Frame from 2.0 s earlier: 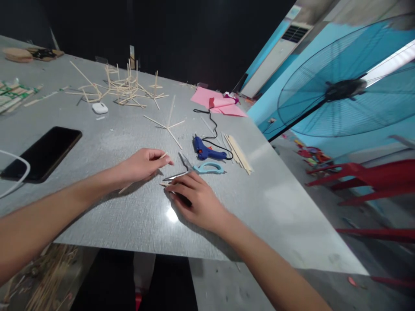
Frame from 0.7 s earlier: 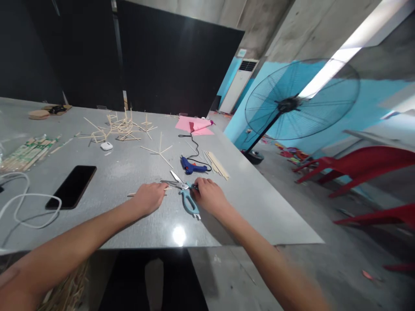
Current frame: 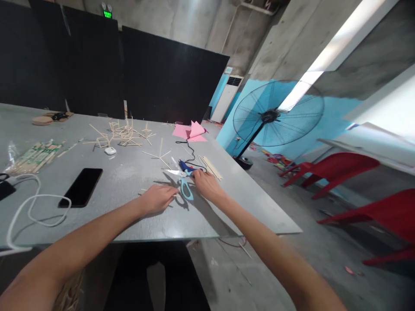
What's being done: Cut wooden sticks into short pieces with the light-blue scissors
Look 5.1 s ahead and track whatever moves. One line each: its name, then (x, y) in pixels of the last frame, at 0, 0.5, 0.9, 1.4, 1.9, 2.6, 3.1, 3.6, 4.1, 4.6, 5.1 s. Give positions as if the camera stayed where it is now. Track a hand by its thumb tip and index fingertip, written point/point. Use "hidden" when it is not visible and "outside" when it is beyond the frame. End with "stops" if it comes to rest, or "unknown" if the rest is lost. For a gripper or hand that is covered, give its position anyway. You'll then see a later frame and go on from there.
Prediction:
light-blue scissor half with slotted blade: (184, 175) (190, 163) (198, 155) (190, 166) (195, 185) (195, 186) (195, 188) (209, 160) (196, 184) stops
light-blue scissor half with shiny pointed blade: (182, 175) (178, 182) stops
long thin wooden sticks: (159, 197) (163, 187) (151, 174) (165, 177) (171, 187) (175, 188) (174, 189) (176, 192) (174, 186) stops
left hand: (173, 196)/(177, 194) (170, 184)/(176, 179) (160, 161)/(158, 170) (176, 170)/(174, 176) (178, 184)/(182, 186) (181, 186)/(183, 191) (179, 189)/(183, 192) (183, 192)/(188, 193) (180, 184)/(186, 184) stops
right hand: (193, 177)/(194, 177) (192, 167)/(195, 162) (193, 159)/(188, 164) (187, 171)/(191, 179) (190, 174)/(196, 184) (190, 174)/(197, 184) (188, 177)/(195, 186) (199, 162)/(207, 175) (191, 173)/(198, 184) stops

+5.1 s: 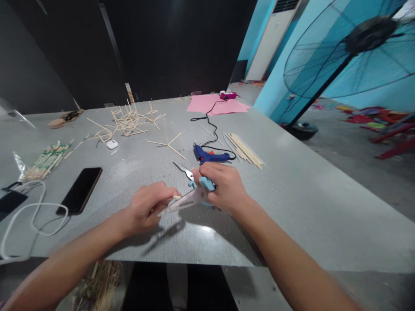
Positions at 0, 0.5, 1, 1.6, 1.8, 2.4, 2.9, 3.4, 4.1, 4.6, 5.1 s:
light-blue scissor half with slotted blade: (201, 194) (201, 194) (208, 179) (201, 193) (201, 191) (202, 192) (202, 193) (201, 194) (201, 194) (213, 158) (199, 194)
left hand: (168, 199)/(180, 200) (167, 199)/(179, 199) (167, 194)/(177, 194) (169, 204)/(178, 210) (177, 211)/(184, 212) (168, 198)/(182, 195) (167, 203)/(178, 204) (164, 199)/(175, 204) (166, 201)/(174, 206) (173, 204)/(180, 204) (164, 196)/(173, 197)
right hand: (194, 173)/(204, 187) (194, 175)/(204, 188) (204, 163)/(219, 179) (195, 172)/(208, 186) (195, 173)/(205, 186) (196, 171)/(206, 185) (198, 171)/(208, 186) (196, 173)/(208, 187) (196, 174)/(205, 189) (207, 157)/(216, 173) (192, 174)/(203, 188)

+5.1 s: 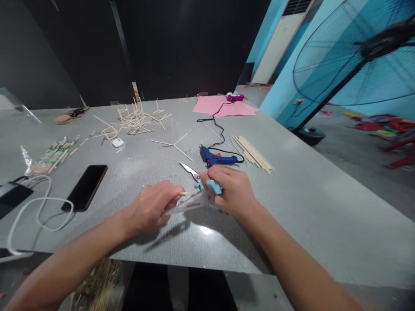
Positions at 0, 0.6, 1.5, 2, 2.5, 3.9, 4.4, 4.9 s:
light-blue scissor half with slotted blade: (208, 196) (209, 194) (206, 194) (207, 192) (208, 170) (215, 165) (211, 188) (211, 187)
long thin wooden sticks: (167, 197) (170, 199) (166, 195) (167, 197) hidden (182, 221) (168, 197) (167, 197)
left hand: (174, 197)/(183, 199) (169, 195)/(181, 200) (171, 190)/(182, 190) (172, 194)/(181, 195) unknown
right hand: (202, 175)/(213, 191) (204, 175)/(214, 189) (203, 175)/(211, 189) (203, 173)/(212, 186) (204, 171)/(215, 186) (216, 167)/(223, 176) (208, 173)/(219, 185) (207, 173)/(216, 184)

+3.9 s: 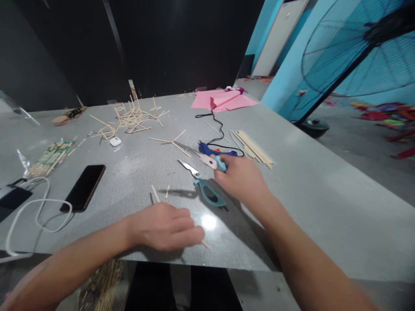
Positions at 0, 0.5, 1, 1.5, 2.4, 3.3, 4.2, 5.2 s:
light-blue scissor half with slotted blade: (213, 162) (209, 185) (209, 184) (211, 191) (208, 181) (208, 192) (216, 181) (212, 197)
long thin wooden sticks: (178, 219) (164, 195) (162, 195) (163, 191) (160, 191) (162, 206) (169, 209) (164, 196)
left hand: (186, 223)/(192, 227) (172, 193)/(183, 189) (170, 193)/(181, 189) (172, 201)/(182, 202) (168, 187)/(178, 181) (169, 207)/(182, 205) (177, 204)/(183, 207) (174, 206)/(186, 204)
right hand: (214, 163)/(221, 173) (205, 170)/(217, 181) (204, 170)/(214, 181) (203, 171)/(213, 183) (204, 173)/(211, 180) (201, 170)/(214, 185) (211, 164)/(226, 179) (205, 171)/(218, 187)

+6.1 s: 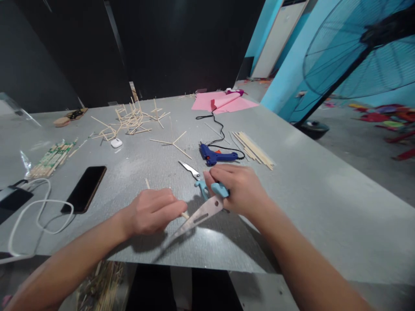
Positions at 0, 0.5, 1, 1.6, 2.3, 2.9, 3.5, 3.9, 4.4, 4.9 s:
light-blue scissor half with slotted blade: (216, 203) (222, 160) (238, 172) (236, 176) (226, 163) (226, 157) (218, 161) (216, 160) (215, 163) (218, 173)
long thin wooden sticks: (167, 201) (166, 194) (171, 199) (172, 197) (169, 197) (145, 181) (139, 183) (136, 192) (137, 192) (160, 196)
short wooden stick piece: hidden hidden hidden hidden hidden (168, 192) (168, 192) (168, 192) (173, 189) (180, 185)
left hand: (176, 213)/(188, 213) (175, 202)/(186, 199) (178, 197)/(186, 193) (180, 193)/(189, 187) (179, 190)/(185, 180) (170, 177)/(171, 175) (164, 177)/(163, 173) (170, 191)/(161, 193) (169, 188)/(165, 188) (177, 188)/(180, 185)
right hand: (206, 175)/(218, 189) (208, 160)/(225, 177) (188, 187)/(183, 186) (186, 181)/(187, 185) (185, 179)/(190, 184) (191, 169)/(200, 174) (189, 170)/(191, 175) (186, 172)/(187, 176) (186, 174)/(186, 179) (187, 173)/(189, 183)

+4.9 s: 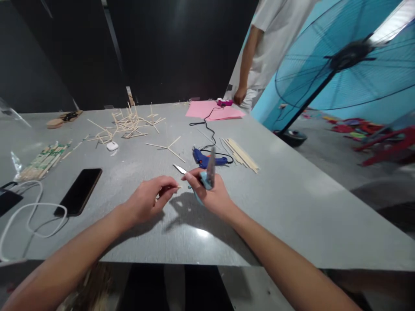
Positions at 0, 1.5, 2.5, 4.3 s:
light-blue scissor half with slotted blade: (210, 175) (200, 190) (215, 163) (207, 165)
long thin wooden sticks: (158, 196) (158, 183) (164, 203) hidden
short wooden stick piece: (176, 187) (175, 187) (190, 209) hidden
left hand: (173, 189)/(176, 187) (170, 191)/(181, 184) (184, 214)/(195, 211) unknown
right hand: (183, 175)/(184, 184) (196, 173)/(207, 187) (211, 162)/(219, 174) (202, 170)/(210, 178)

